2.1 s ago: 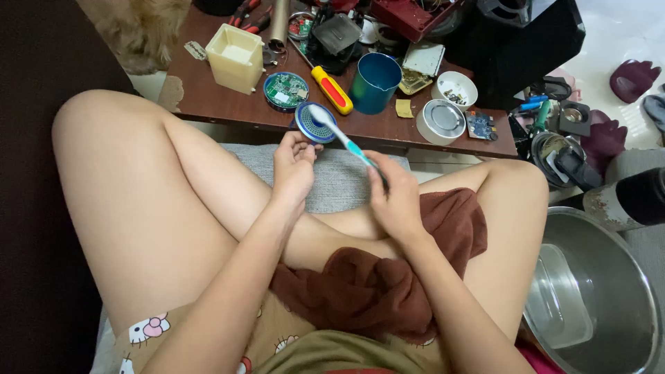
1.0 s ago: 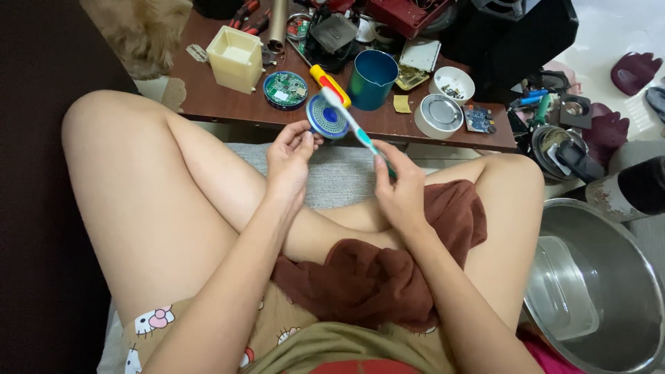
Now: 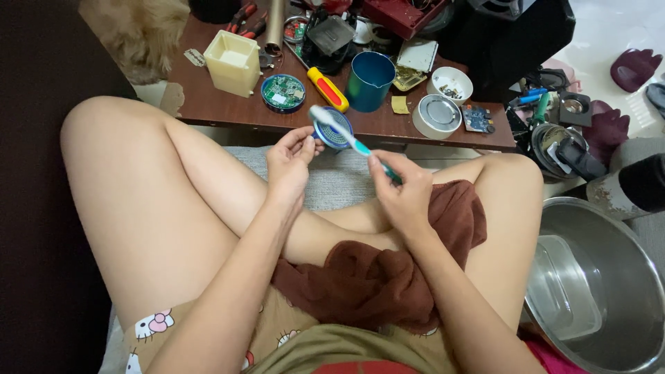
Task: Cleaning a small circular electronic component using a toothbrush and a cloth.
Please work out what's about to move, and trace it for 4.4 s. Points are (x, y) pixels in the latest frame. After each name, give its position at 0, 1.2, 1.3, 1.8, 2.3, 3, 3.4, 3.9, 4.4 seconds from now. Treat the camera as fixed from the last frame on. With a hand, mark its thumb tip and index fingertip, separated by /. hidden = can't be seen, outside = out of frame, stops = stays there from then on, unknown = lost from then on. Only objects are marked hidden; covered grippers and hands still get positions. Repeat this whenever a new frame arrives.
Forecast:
round perforated speaker grille: (334, 128) (326, 140) (323, 138) (311, 120) (321, 126) (320, 162) (314, 148) (298, 154) (319, 158)
white and teal toothbrush: (359, 146) (361, 156) (359, 160) (373, 146) (372, 147) (375, 146) (376, 143) (352, 165) (358, 159)
left hand: (314, 137)/(316, 130) (302, 132)/(310, 126) (299, 130)/(305, 123) (285, 126)/(289, 118) (294, 128)/(299, 118) (320, 135)/(320, 132) (301, 126)/(288, 132) (284, 121)/(276, 128) (301, 147)/(302, 149)
right hand: (372, 160)/(373, 152) (376, 163)/(380, 161) (375, 166)/(379, 164) (386, 153)/(391, 160) (386, 155)/(388, 156) (387, 153)/(392, 160) (391, 154)/(391, 160) (370, 172)/(374, 167) (374, 168)/(379, 164)

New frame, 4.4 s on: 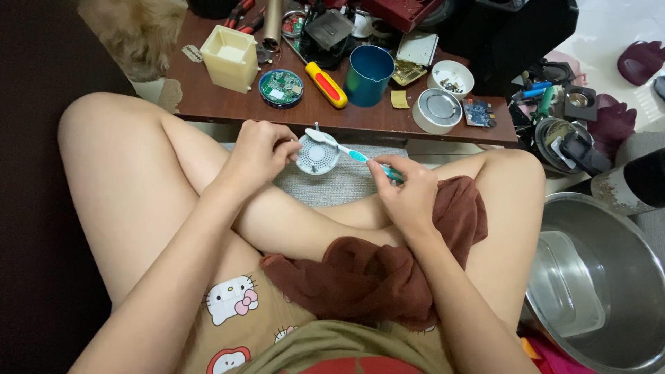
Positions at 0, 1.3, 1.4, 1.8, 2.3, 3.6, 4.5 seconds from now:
round perforated speaker grille: (317, 154) (312, 147) (309, 145) (312, 141) (302, 137) (311, 141) (295, 130)
white and teal toothbrush: (355, 155) (353, 156) (346, 164) (352, 152) (343, 165) (346, 155) (342, 158)
left hand: (298, 143)/(299, 145) (300, 137)/(295, 129) (295, 135)/(293, 127) (299, 136)/(297, 128) (285, 124)/(282, 119) (308, 144)/(300, 140) (281, 123)/(274, 119)
right hand: (372, 163)/(377, 159) (369, 167)/(373, 161) (364, 173)/(368, 168) (366, 165)/(373, 159) (360, 174)/(364, 167) (361, 170)/(365, 164) (366, 172)/(365, 164)

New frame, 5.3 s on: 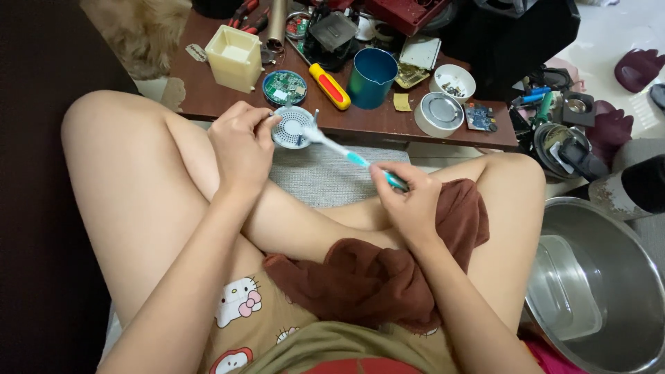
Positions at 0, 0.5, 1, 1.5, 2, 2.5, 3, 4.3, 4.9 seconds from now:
round perforated speaker grille: (294, 128) (280, 115) (288, 121) (287, 117) (308, 131) (303, 152) (302, 156) (308, 163) (308, 161)
white and teal toothbrush: (354, 158) (352, 158) (350, 159) (361, 154) (367, 140) (360, 155) (359, 161) stops
left hand: (275, 116)/(270, 114) (287, 119)/(276, 119) (297, 128)/(285, 127) (292, 125)/(282, 122) (288, 122)/(284, 115) (292, 124)/(288, 117) (294, 127)/(293, 120) (300, 133)/(302, 125) (299, 130)/(301, 123)
right hand: (375, 170)/(378, 164) (371, 169)/(375, 165) (369, 173)/(372, 167) (380, 167)/(382, 162) (385, 162)/(388, 155) (380, 168)/(384, 165) stops

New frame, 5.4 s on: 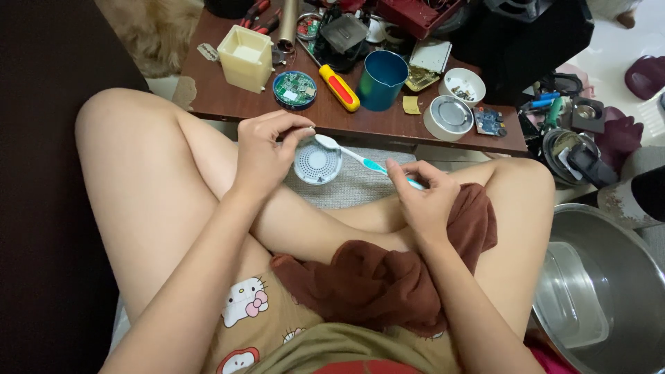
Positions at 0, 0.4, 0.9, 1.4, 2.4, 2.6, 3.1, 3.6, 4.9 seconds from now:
white and teal toothbrush: (371, 164) (370, 166) (377, 159) (380, 154) (361, 175) (359, 166) (362, 162) (379, 154) (371, 165)
left hand: (307, 130)/(309, 123) (307, 130)/(309, 123) (310, 134)/(309, 129) (307, 131)/(307, 125) (303, 128)/(302, 123) (304, 130)/(302, 126) (292, 123)/(293, 120) (300, 129)/(299, 126) (316, 136)/(314, 129)
right hand: (391, 163)/(398, 169) (391, 163)/(397, 171) (397, 159)/(404, 168) (402, 156)/(407, 165) (384, 169)/(392, 177) (381, 169)/(385, 171) (386, 175)/(393, 168) (410, 157)/(404, 154) (416, 155)/(403, 161)

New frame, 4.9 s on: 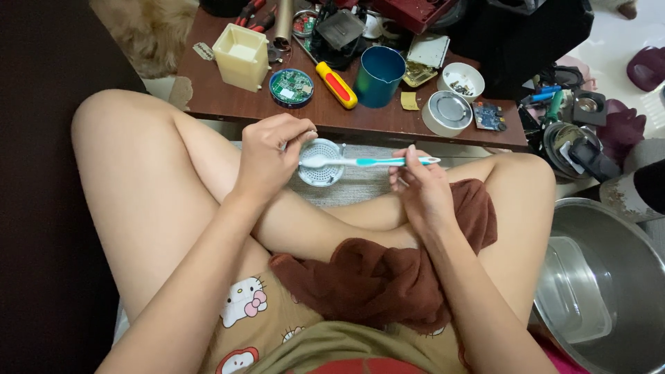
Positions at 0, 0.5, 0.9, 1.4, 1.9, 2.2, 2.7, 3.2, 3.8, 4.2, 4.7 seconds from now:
round perforated speaker grille: (321, 163) (319, 163) (317, 162) (314, 152) (325, 158) (318, 156) (312, 140) (304, 131) stops
white and teal toothbrush: (369, 162) (367, 166) (385, 157) (387, 150) (374, 146) (378, 147) (383, 152) (384, 148) (370, 153) stops
left hand: (312, 133)/(310, 126) (311, 134)/(308, 127) (301, 134)/(306, 125) (294, 123)/(293, 116) (307, 132)/(307, 125) (300, 127)/(300, 121) (290, 123)/(287, 122) (292, 123)/(286, 123) (301, 123)/(293, 123) stops
right hand: (414, 150)/(401, 157) (407, 154)/(393, 163) (431, 145)/(416, 154) (432, 144)/(416, 153) (408, 151)/(396, 146) (422, 146)/(405, 149) (426, 147)/(409, 152) (428, 146)/(411, 151) (410, 151)/(396, 152) stops

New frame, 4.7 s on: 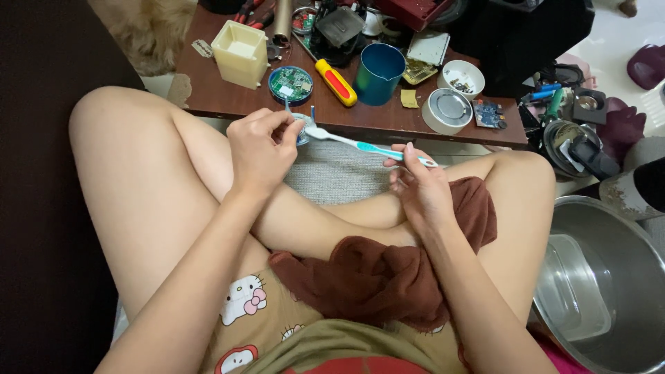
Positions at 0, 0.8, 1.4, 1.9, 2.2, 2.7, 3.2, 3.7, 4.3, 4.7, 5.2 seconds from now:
round perforated speaker grille: (299, 128) (300, 132) (299, 132) (300, 132) (300, 132) (300, 132) (305, 138) (297, 130) (247, 87) (256, 82) (258, 80)
white and teal toothbrush: (370, 148) (371, 150) (372, 147) (372, 148) (372, 148) (372, 150) (367, 156) (389, 141) (383, 148) stops
left hand: (301, 122)/(292, 122) (302, 124)/(294, 124) (302, 124)/(294, 124) (303, 123)/(294, 124) (303, 124)/(294, 125) (303, 124)/(294, 125) (304, 132)/(296, 130) (292, 119)/(292, 110) (211, 66)/(245, 52) (221, 67)/(263, 60) (237, 75)/(261, 61)
right hand: (411, 147)/(395, 148) (409, 151)/(394, 152) (411, 148)/(396, 149) (411, 149)/(396, 150) (411, 148)/(397, 149) (411, 149)/(397, 151) (405, 154)/(391, 155) (435, 146)/(418, 147) (425, 148)/(409, 150) stops

